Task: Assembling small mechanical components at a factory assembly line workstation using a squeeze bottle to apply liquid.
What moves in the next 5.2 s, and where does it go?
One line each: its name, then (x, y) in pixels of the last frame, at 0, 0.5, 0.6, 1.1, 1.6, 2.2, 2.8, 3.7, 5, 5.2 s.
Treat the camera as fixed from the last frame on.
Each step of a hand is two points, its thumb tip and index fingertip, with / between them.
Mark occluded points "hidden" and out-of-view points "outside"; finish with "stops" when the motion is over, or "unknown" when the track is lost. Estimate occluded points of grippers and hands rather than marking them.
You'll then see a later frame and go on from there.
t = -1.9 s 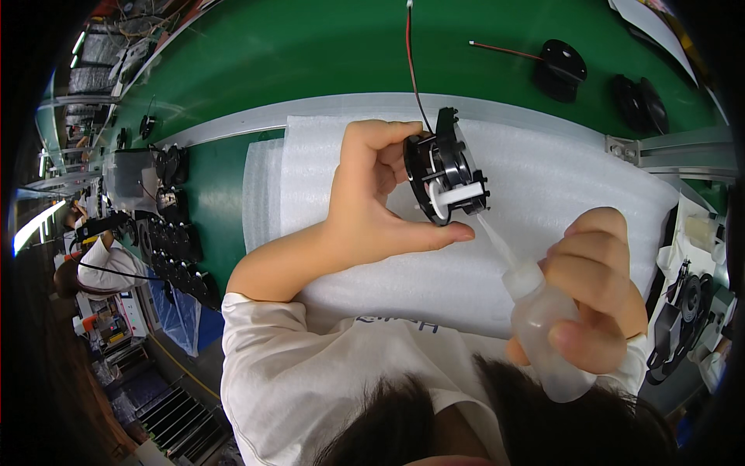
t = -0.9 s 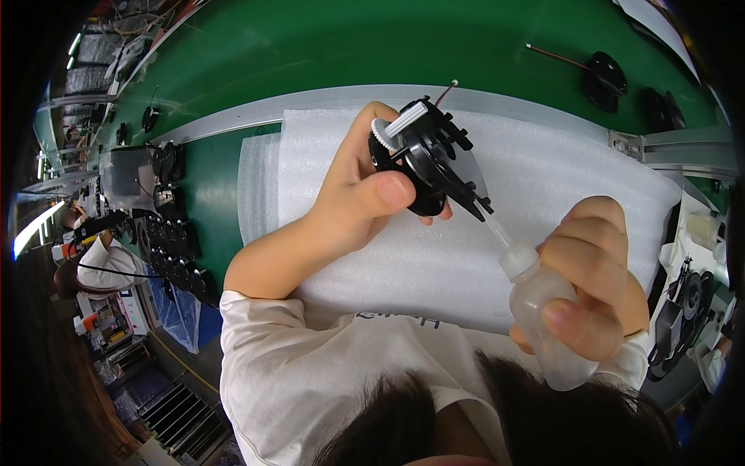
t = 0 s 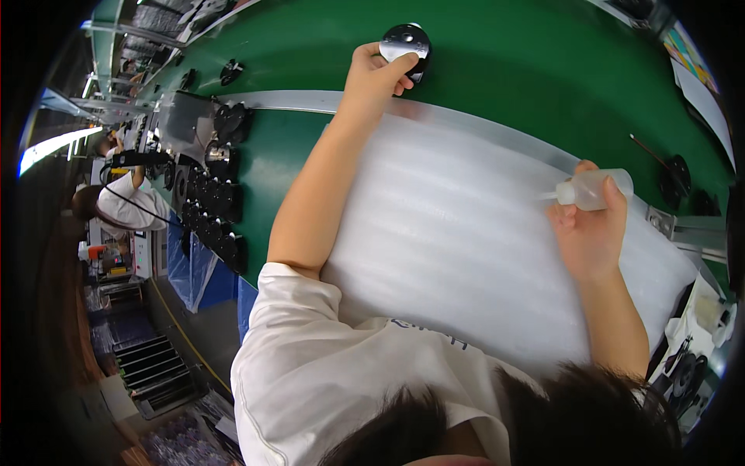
translucent squeeze bottle: (594, 190) (599, 183) (598, 183) (603, 183) (604, 183) (601, 184) (628, 210) (596, 332) (578, 347) (577, 343)
black gear assembly with red wire: (405, 51) (434, 58) (671, 175) stops
black gear assembly with red wire: (231, 72) (231, 72) (231, 72) (231, 72) (261, 50) (294, 27) (453, 28) (518, 220) (518, 198) (517, 203)
left hand: (416, 56)/(391, 46) (390, 53)/(385, 45) (373, 45)/(364, 36) (257, 54)/(236, 63) (259, 61)/(242, 57) (287, 37)/(268, 27) (447, 61)/(410, 19) (489, 236)/(514, 205) (505, 246)/(506, 159) (505, 253)/(505, 167)
right hand: (611, 173)/(579, 170) (620, 169)/(585, 164) (621, 167)/(585, 163) (627, 171)/(594, 165) (628, 172)/(594, 165) (625, 172)/(591, 165) (646, 218)/(619, 178) (546, 352)/(622, 317) (544, 342)/(588, 344) (541, 356)/(590, 342)

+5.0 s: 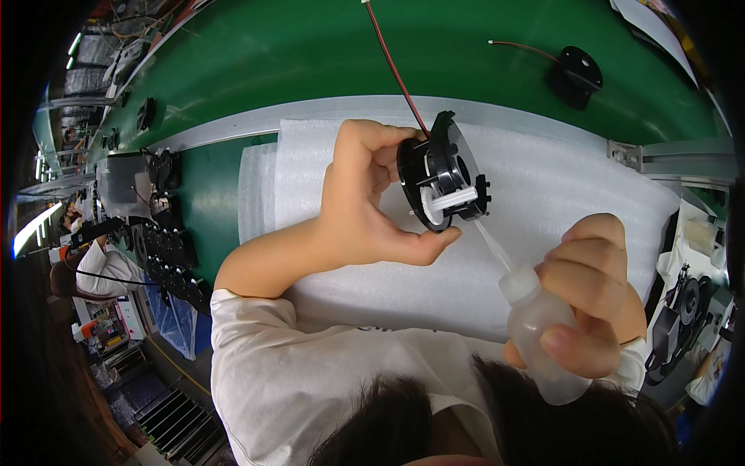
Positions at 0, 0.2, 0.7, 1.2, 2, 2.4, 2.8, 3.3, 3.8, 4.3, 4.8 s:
translucent squeeze bottle: (545, 338) (542, 334) (541, 326) (541, 323) (521, 112) (525, 101) (518, 96) (500, 86) (510, 93) stops
black gear assembly with red wire: (443, 177) (443, 184) (431, 177) (417, 159) (554, 58) stops
left hand: (446, 230)/(414, 140) (447, 238)/(416, 149) (428, 220)/(415, 148) (383, 175)/(424, 137) (302, 64)/(293, 57) (395, 230)/(414, 220) (390, 243)/(417, 237) (456, 316)/(472, 316) (455, 310)/(482, 309) (462, 315)/(485, 309) (464, 313)/(487, 308)
right hand: (506, 335)/(552, 339) (506, 350)/(555, 337) (510, 345)/(558, 330) (502, 340)/(557, 324) (522, 97)/(496, 104) (549, 82)/(497, 108) (546, 79)/(488, 106) (526, 68)/(467, 99) (539, 74)/(479, 107) (541, 78)/(480, 108) (536, 77)/(475, 104)

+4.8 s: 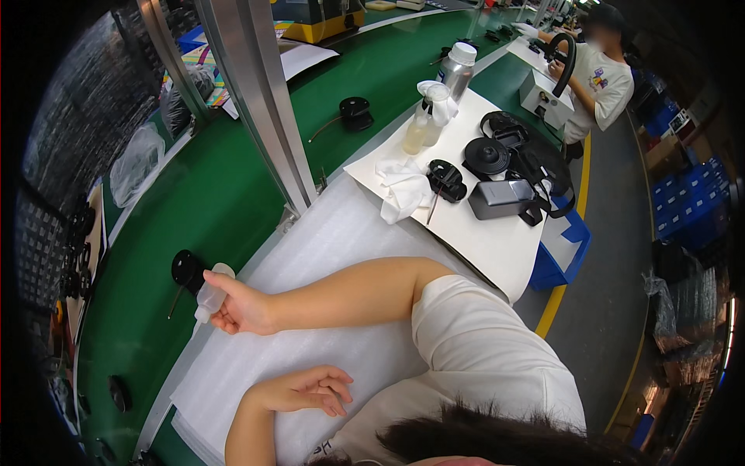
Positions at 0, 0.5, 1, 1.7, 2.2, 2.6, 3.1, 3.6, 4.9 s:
translucent squeeze bottle: (213, 292) (214, 292) (214, 293) (214, 293) (206, 297) (201, 294) (197, 300) (199, 295) (234, 268)
right hand: (207, 270)/(207, 314) (207, 271)/(209, 314) (206, 270)/(209, 314) (208, 271)/(209, 312) (199, 274)/(204, 317) (193, 277)/(200, 319) (191, 281)/(199, 324) (192, 277)/(198, 321) (228, 242)/(223, 278)

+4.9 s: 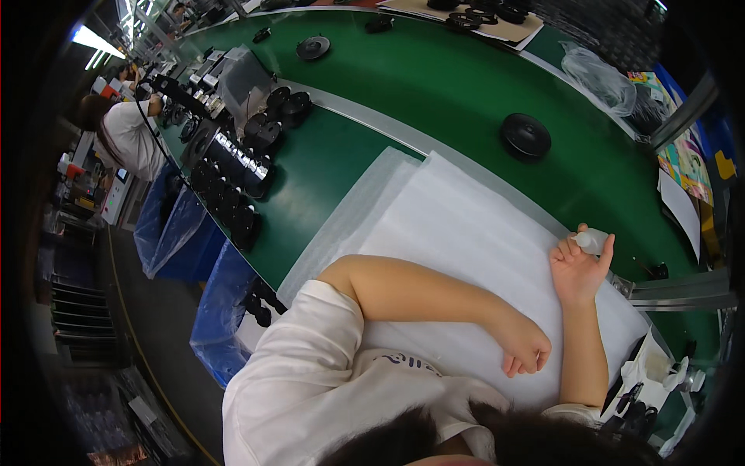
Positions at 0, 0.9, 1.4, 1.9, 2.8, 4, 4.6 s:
translucent squeeze bottle: (592, 241) (596, 238) (592, 236) (591, 240) (625, 292) (588, 332) (573, 338)
black gear assembly with red wire: (243, 227) (243, 227) (243, 210) (241, 208) (549, 193) (537, 256) (539, 245)
left hand: (531, 372)/(532, 370) (456, 320)/(467, 294) (261, 217)/(231, 213) (258, 216)/(230, 207) (520, 229)/(529, 166) (513, 274)/(530, 283) (513, 280)/(543, 236)
right hand: (612, 235)/(583, 230) (614, 229)/(585, 224) (611, 230)/(582, 222) (610, 232)/(582, 225) (637, 307)/(624, 254) (555, 345)/(600, 310) (545, 344)/(585, 318)

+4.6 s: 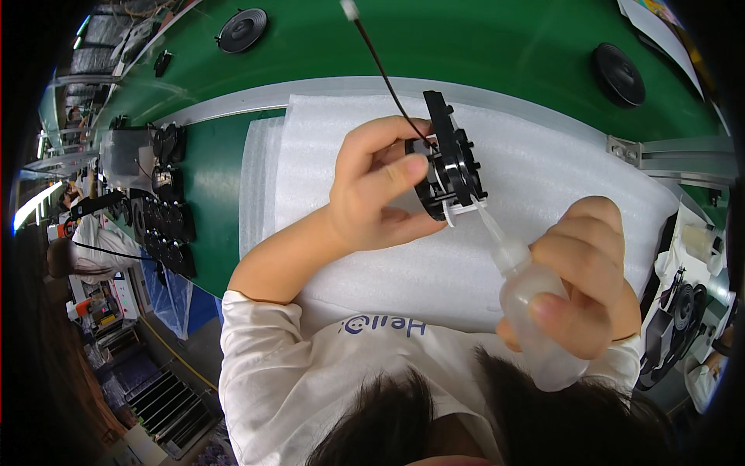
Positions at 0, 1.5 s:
black gear assembly with red wire: (447, 163) (422, 146)
left hand: (454, 207)/(434, 155) (388, 166)/(396, 131)

